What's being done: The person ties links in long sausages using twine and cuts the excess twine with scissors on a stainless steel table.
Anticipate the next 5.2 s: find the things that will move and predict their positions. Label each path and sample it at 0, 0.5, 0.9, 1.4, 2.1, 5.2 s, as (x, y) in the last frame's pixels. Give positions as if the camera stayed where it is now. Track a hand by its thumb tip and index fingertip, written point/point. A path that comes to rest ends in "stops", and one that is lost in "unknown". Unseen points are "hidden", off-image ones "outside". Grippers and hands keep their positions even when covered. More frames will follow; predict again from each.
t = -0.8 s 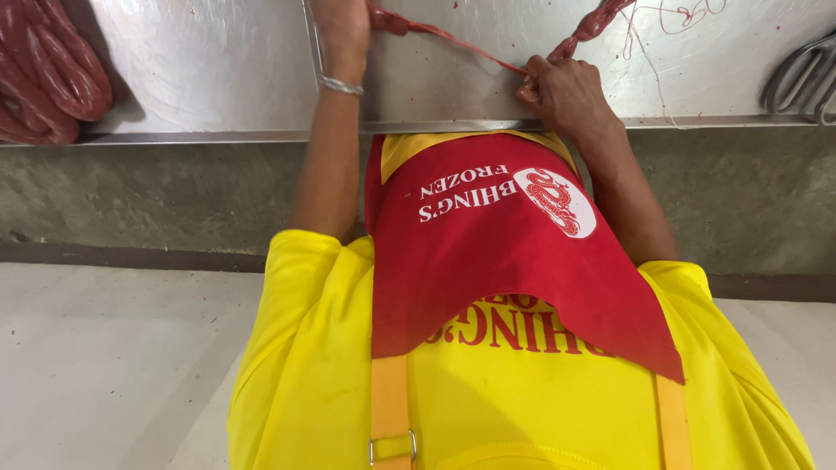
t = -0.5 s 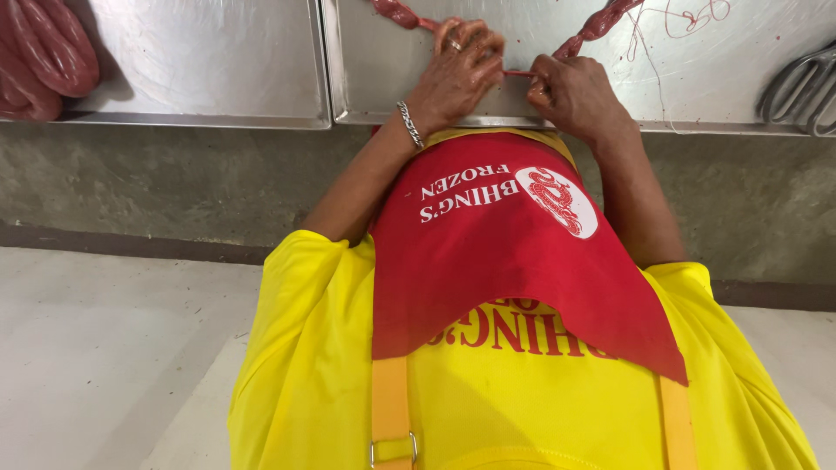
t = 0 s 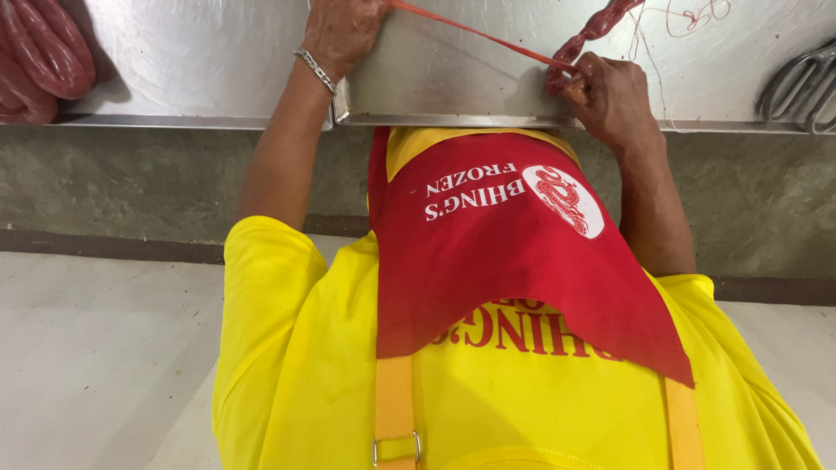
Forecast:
long red sausage with twisted links and loose casing: (559, 68) (498, 70) (531, 78) (461, 72) (469, 64) (571, 54)
right hand: (576, 80)/(572, 81) (493, 76)/(492, 76) (447, 54)/(449, 45) (456, 57)/(455, 56) (473, 55)/(462, 66) (605, 69)/(608, 62)

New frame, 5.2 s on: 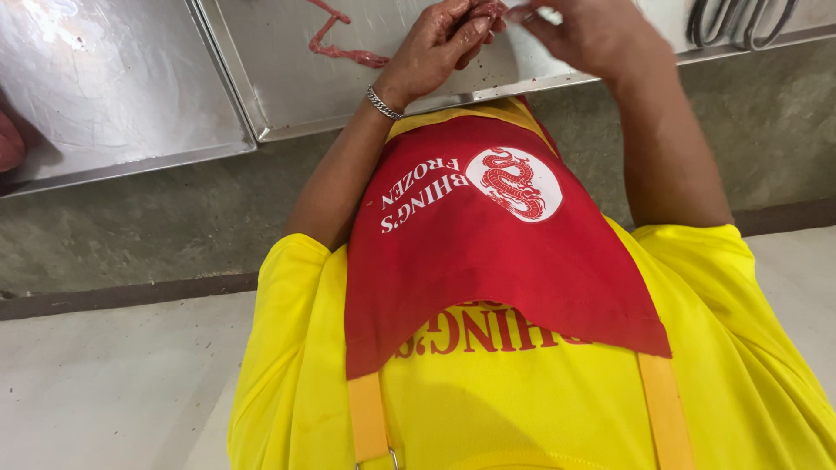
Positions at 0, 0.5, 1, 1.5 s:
long red sausage with twisted links and loose casing: (483, 16) (464, 21) (472, 18) (463, 32)
left hand: (487, 21)/(501, 16) (499, 43)/(489, 48) (501, 26)/(495, 40) (459, 33)/(456, 40)
right hand: (523, 21)/(526, 14) (515, 47)/(529, 39) (532, 12)/(540, 6) outside

